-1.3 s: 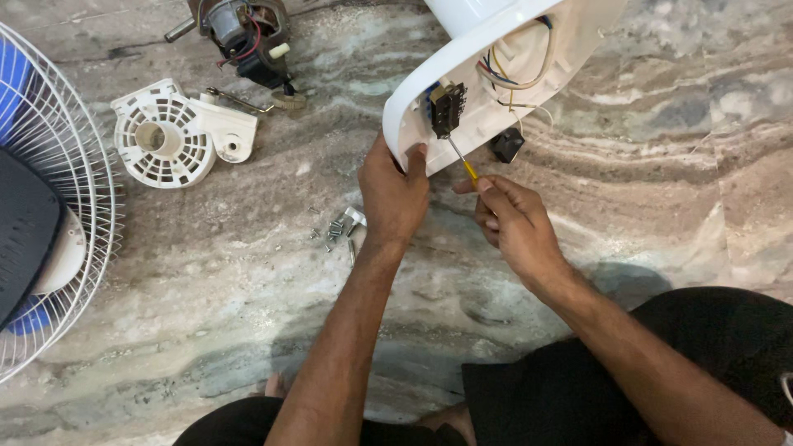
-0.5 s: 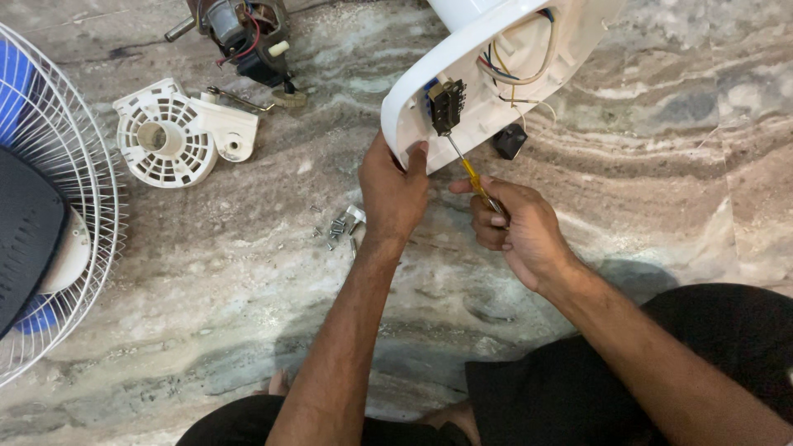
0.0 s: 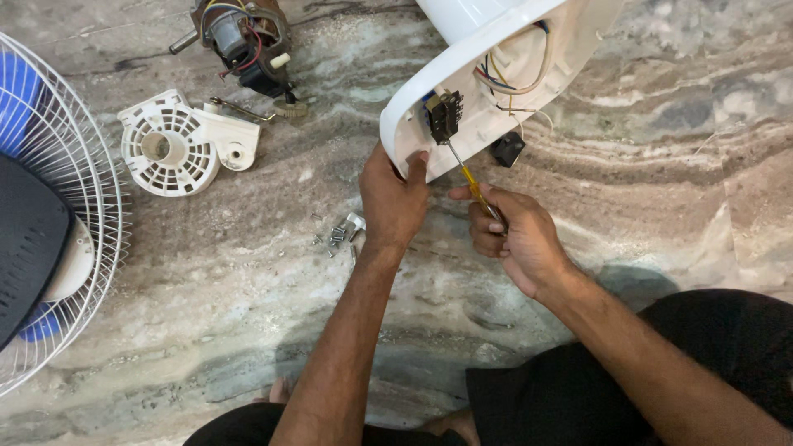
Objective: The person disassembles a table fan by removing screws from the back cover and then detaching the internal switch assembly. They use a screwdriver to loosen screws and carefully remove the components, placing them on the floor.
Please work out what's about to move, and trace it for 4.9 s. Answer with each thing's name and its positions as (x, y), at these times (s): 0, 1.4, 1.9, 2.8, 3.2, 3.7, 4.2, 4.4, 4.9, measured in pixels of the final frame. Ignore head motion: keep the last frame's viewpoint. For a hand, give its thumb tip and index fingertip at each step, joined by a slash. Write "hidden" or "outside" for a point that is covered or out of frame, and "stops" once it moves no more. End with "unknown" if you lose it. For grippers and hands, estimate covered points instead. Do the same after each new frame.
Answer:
yellow-handled screwdriver: (472, 183) (484, 167) stops
white plastic fan base: (493, 62) (481, 60) (489, 57) (485, 55) (486, 54) (487, 52) (486, 48) (483, 50) (489, 41)
left hand: (422, 154)/(415, 138) (423, 163)/(423, 152) (426, 159)/(423, 146) (425, 159)/(420, 146) (426, 159)/(420, 142) stops
right hand: (488, 186)/(456, 199) (489, 171)/(483, 176) (482, 183)/(492, 152) (493, 168)/(505, 178) (484, 174)/(503, 164) (487, 168)/(498, 176) (479, 169)/(497, 161) (490, 162)/(501, 170) (476, 170)/(493, 157)

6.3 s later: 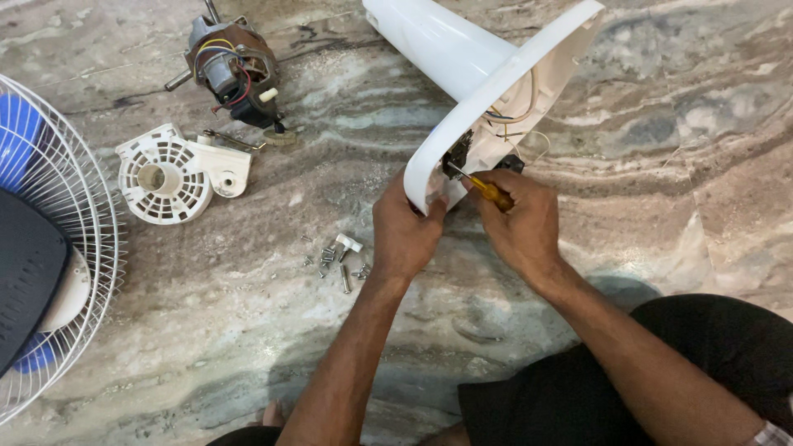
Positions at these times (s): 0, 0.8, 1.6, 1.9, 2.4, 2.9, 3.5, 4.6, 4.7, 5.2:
yellow-handled screwdriver: (480, 186) (487, 187) (498, 184) (495, 182) (525, 175) (500, 177) (492, 181) (502, 171) (506, 168) (502, 175)
white plastic fan base: (496, 94) (507, 100) (503, 107) (506, 111) (506, 111) (506, 111) (506, 111) (506, 111) (506, 111) (514, 103)
small metal screw: hidden hidden (480, 185) (481, 185) (403, 193) (309, 202) hidden hidden hidden hidden
left hand: (443, 198)/(429, 162) (457, 205)/(444, 173) (421, 185)/(411, 158) (436, 181)/(364, 124) (468, 200)/(472, 185) (291, 217)/(293, 215) (308, 249)/(307, 238) (306, 233)/(306, 223) (310, 221)/(313, 224) (426, 191)/(413, 136)
right hand: (471, 189)/(474, 180) (468, 192)/(481, 184) (475, 190)/(488, 183) (475, 189)/(481, 186) (490, 193)/(486, 187) (475, 193)/(465, 189) (470, 197)/(461, 196) (485, 177)/(467, 185) (485, 175)/(470, 171) (460, 186)/(469, 150)

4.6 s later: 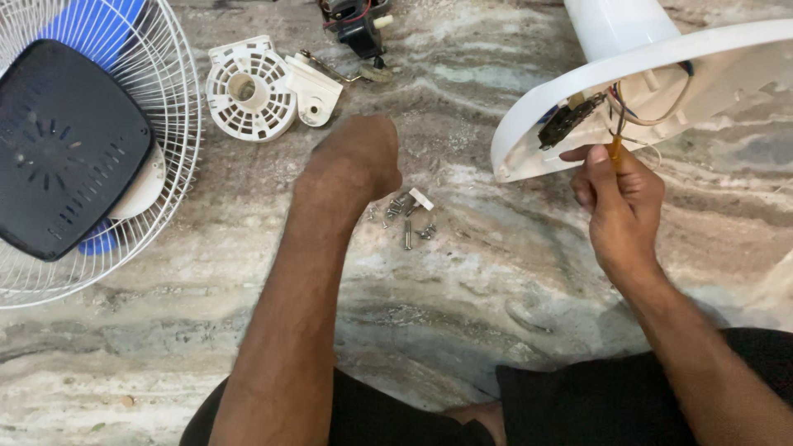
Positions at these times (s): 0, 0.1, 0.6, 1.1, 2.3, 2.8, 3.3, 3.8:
yellow-handled screwdriver: (616, 147) (624, 145) (616, 152) (618, 148) (602, 145) (618, 154) (635, 157) (622, 162)
white plastic fan base: (636, 81) (636, 81) (655, 71) (657, 68) (668, 31) stops
switch assembly with blue buttons: (569, 120) (569, 120) (575, 115) (570, 128) (539, 152) (547, 146) (563, 140) (556, 133)
left hand: (377, 172)/(377, 163) (387, 160)/(386, 165) (541, 149)/(538, 85) (530, 146)/(531, 94) (515, 177)/(519, 148) (543, 180)/(518, 119) (554, 174)/(550, 118) (559, 157)/(543, 114)
right hand: (595, 151)/(566, 157) (597, 148)/(576, 141) (563, 155)/(584, 116) (555, 152)/(580, 142) (577, 160)/(551, 152) (576, 161)/(566, 143) (564, 170)/(591, 120) (565, 168)/(591, 119)

